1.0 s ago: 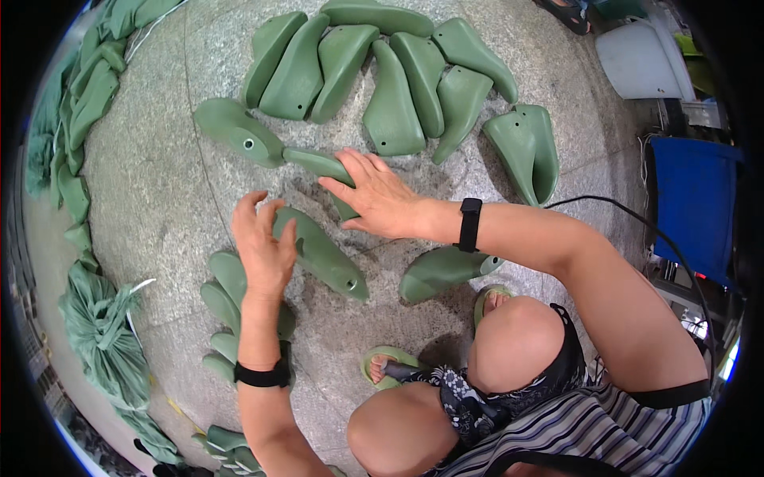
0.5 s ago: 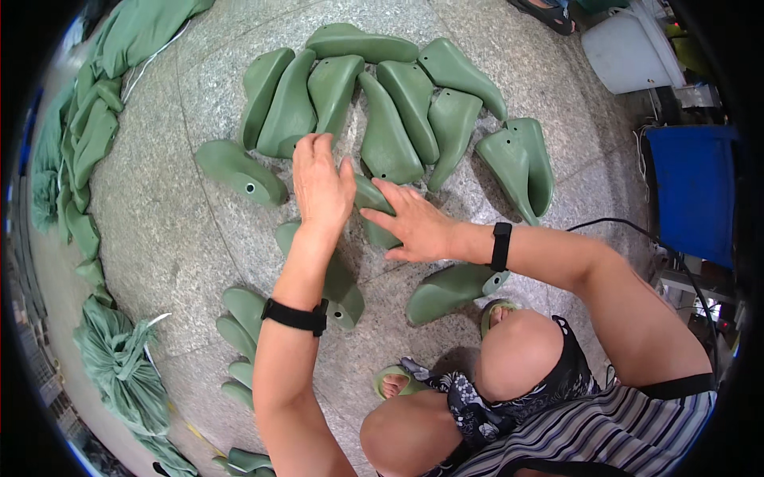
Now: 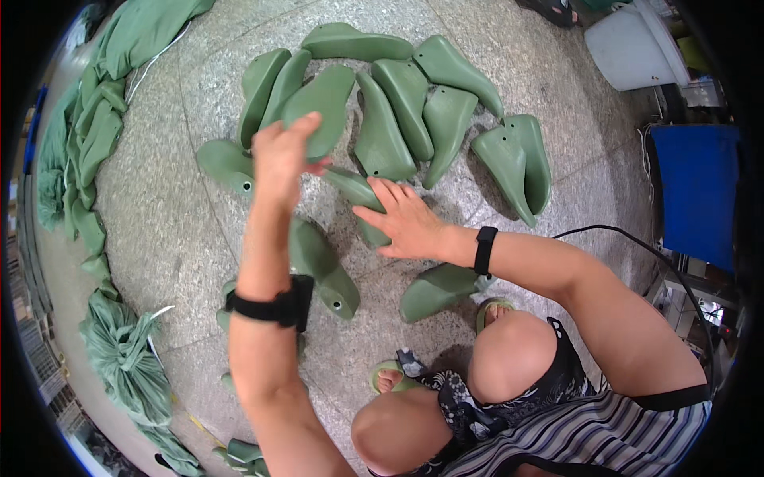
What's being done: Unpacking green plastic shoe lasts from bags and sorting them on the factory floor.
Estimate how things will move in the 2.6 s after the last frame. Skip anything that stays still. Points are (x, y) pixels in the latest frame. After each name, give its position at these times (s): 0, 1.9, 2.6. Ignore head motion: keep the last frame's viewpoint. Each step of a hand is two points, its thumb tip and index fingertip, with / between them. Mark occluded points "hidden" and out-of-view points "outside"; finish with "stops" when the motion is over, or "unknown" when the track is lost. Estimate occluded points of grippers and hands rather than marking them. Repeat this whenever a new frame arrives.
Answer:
green plastic shoe last: (318, 110) (293, 289) (280, 274)
left hand: (315, 113)/(314, 125) (300, 278)/(263, 269) (335, 291)/(319, 261)
right hand: (383, 245)/(358, 207) (403, 238)/(392, 194) (464, 301)/(449, 282)

